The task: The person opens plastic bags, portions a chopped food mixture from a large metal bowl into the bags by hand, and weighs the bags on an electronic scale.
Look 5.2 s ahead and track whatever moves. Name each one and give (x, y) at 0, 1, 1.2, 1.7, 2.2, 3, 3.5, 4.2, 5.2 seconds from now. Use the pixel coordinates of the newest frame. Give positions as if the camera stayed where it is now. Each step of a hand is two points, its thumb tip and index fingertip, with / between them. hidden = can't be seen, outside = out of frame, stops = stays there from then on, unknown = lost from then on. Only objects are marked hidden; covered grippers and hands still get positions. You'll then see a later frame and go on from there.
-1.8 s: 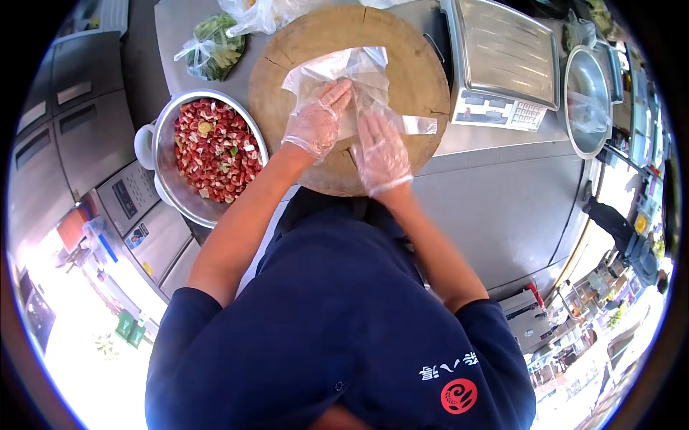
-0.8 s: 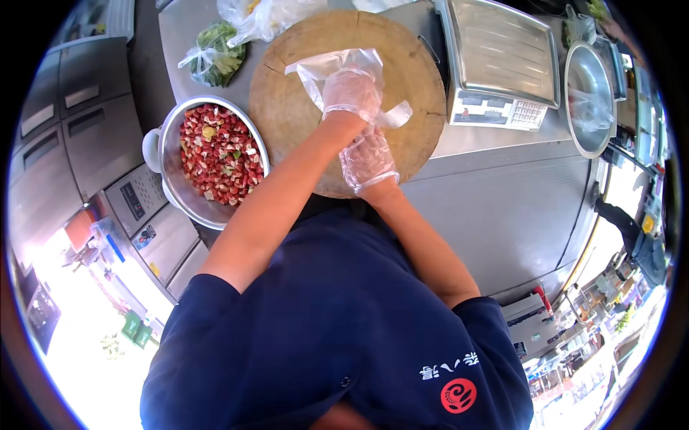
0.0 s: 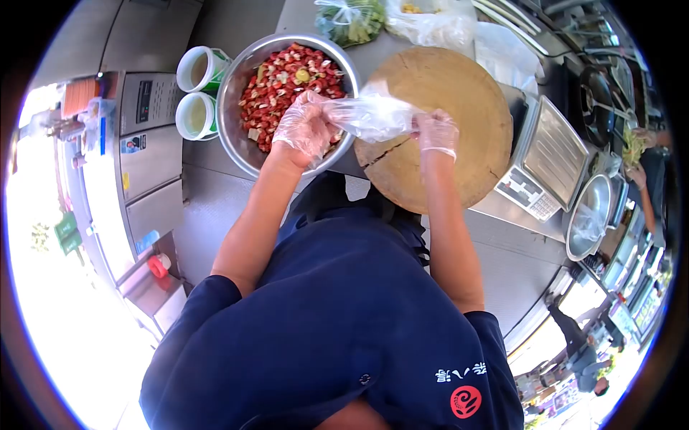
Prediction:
clear plastic bag: (374, 114) (275, 174) (272, 159) (251, 148) (284, 122) (264, 135) (263, 141) (259, 136) (264, 133)
left hand: (321, 106)/(314, 102) (263, 168)/(271, 148) (247, 155)/(250, 152) (221, 143)/(225, 136) (257, 115)/(256, 112) (229, 131)/(234, 130) stops
right hand: (417, 119)/(416, 123) (239, 141)/(238, 141) (300, 89)/(298, 80) (292, 82)/(282, 56) (302, 88)/(302, 74) (301, 116)/(293, 95) (239, 136)/(246, 111) (253, 129)/(257, 122) (270, 105)/(271, 97)

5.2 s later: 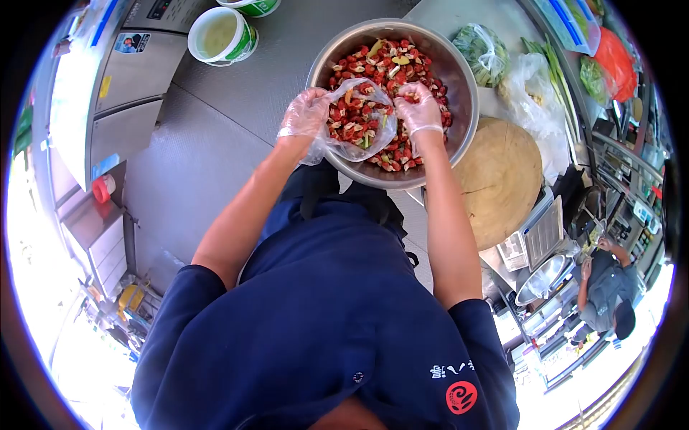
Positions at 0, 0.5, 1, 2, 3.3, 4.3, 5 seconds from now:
clear plastic bag: (358, 118) (354, 117) (435, 160) (545, 238) stops
left hand: (330, 99)/(331, 97) (326, 106)/(332, 100) (439, 143)/(446, 139) (556, 239)/(567, 229) (376, 219)/(377, 214) (474, 215)/(475, 210) (511, 254)/(512, 249)
right hand: (393, 100)/(398, 92) (383, 116)/(382, 122) (472, 190)/(473, 188) (546, 275)/(545, 272) (445, 163)/(441, 160) (566, 261)/(565, 259) (522, 281)/(520, 280)

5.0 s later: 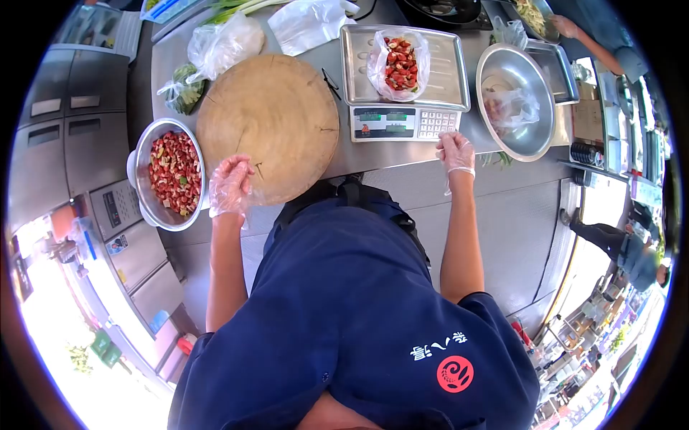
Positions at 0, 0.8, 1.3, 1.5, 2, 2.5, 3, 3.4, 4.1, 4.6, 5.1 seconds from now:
clear plastic bag: (398, 64) (400, 67) (421, 60) (479, 55) (525, 93) (513, 88) stops
left hand: (244, 163)/(247, 157) (385, 49)/(368, 46) (369, 22)/(369, 24) (447, 5)/(446, 4) (522, 69)/(517, 67) (429, 75)/(427, 72) (236, 123)/(242, 129) (284, 36)/(282, 35) (299, 39)/(298, 39) (292, 35)/(294, 35) (291, 35)/(292, 36)
right hand: (441, 135)/(439, 137) (419, 69)/(427, 64) (464, 57)/(470, 53) (527, 56)/(531, 51) (548, 91)/(547, 88) (545, 79)/(549, 73) (317, 53)/(319, 53) (295, 102)/(296, 100) (340, 103)/(341, 98) (314, 49)/(313, 48) (294, 41)/(302, 44)

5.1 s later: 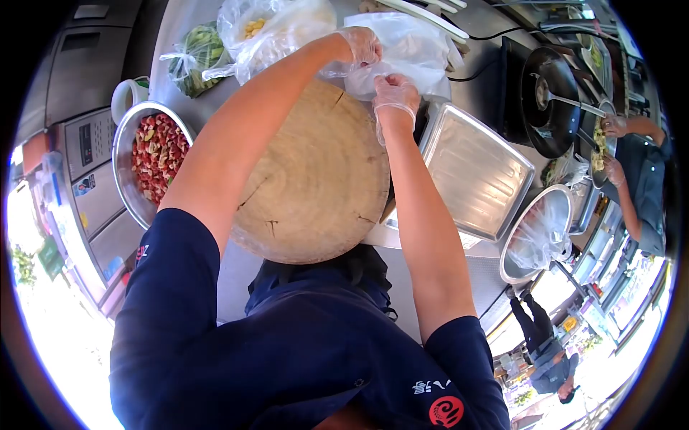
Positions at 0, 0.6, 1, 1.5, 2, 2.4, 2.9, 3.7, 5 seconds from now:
clear plastic bag: hidden hidden (396, 57) (400, 60) (397, 59) (380, 64) (307, 132) (319, 133) (320, 143)
left hand: (373, 62)/(373, 63) (385, 78)/(381, 73) (383, 64)/(377, 60) (400, 62)/(391, 62) (387, 62)/(381, 60) (353, 81)/(360, 76) (308, 178)/(316, 167) (294, 186)/(297, 167) (321, 195)/(328, 175)
right hand: (375, 77)/(381, 82) (394, 72)/(391, 80) (396, 78)/(400, 85) (392, 80)/(400, 87) (394, 83)/(397, 86) (401, 119)/(407, 112) (341, 169)/(344, 146) (317, 168)/(337, 137) (341, 170)/(339, 151)

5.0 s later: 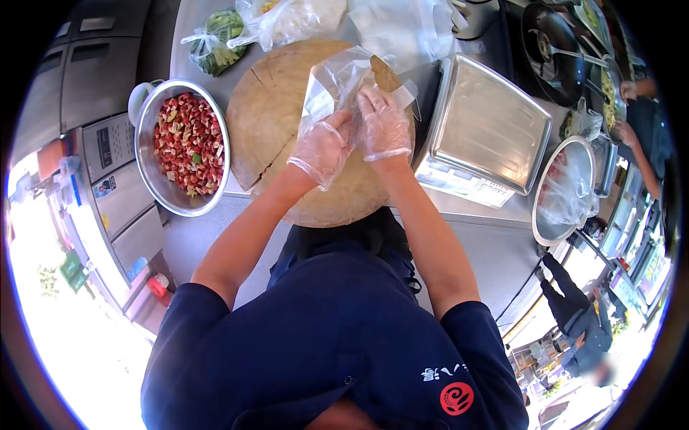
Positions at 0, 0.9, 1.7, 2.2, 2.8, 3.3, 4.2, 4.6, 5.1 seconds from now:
clear plastic bag: (344, 91) (335, 111) (319, 112) (329, 135) (299, 151) (256, 183) (195, 224) (197, 225) (173, 220)
left hand: (349, 142)/(354, 121) (337, 134)/(343, 124) (355, 139)/(347, 130) (305, 139)/(305, 137) (215, 174)/(214, 169) (200, 202)/(197, 191) (174, 228)/(176, 221) (175, 227)/(178, 218) (156, 226)/(159, 222)
right hand: (366, 116)/(363, 97) (361, 163)/(353, 149) (359, 128)/(360, 125) (368, 143)/(370, 144) (377, 135)/(377, 143) (294, 184)/(302, 171) (161, 176)/(153, 152) (186, 191)/(168, 178) (182, 174)/(178, 170)

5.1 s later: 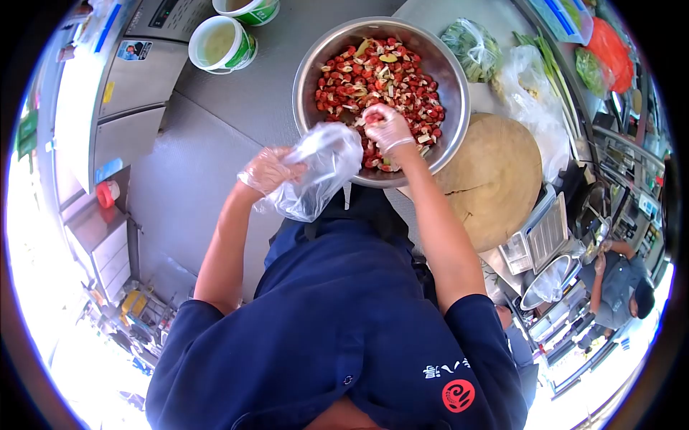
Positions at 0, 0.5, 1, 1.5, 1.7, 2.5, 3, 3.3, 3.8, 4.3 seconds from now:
clear plastic bag: (320, 170) (433, 139) (471, 173) (470, 174) (483, 176) (483, 176) (483, 176) (483, 176) (487, 175) (481, 173)
handful of chopped red food: (375, 118) (527, 177) (485, 178) (479, 180) (477, 180) (477, 180) hidden hidden hidden hidden
handful of chopped red food: hidden hidden hidden hidden hidden (379, 124) (497, 182) (487, 176) hidden hidden
left hand: (307, 166)/(304, 162) (439, 144)/(435, 139) (463, 162)/(459, 157) (442, 185)/(448, 164) (380, 165)/(378, 155) (369, 139)/(371, 110) (488, 179)/(503, 169) (475, 169)/(484, 162) (468, 171)/(469, 166) (475, 157)/(469, 154)
right hand: (367, 127)/(364, 118) (522, 175)/(529, 164) (481, 174)/(488, 163) (485, 163)/(485, 153) (424, 134)/(428, 121) (376, 142)/(381, 107) (480, 190)/(503, 167) (479, 188)/(497, 169) (481, 181)/(487, 176) (487, 182)/(489, 179)

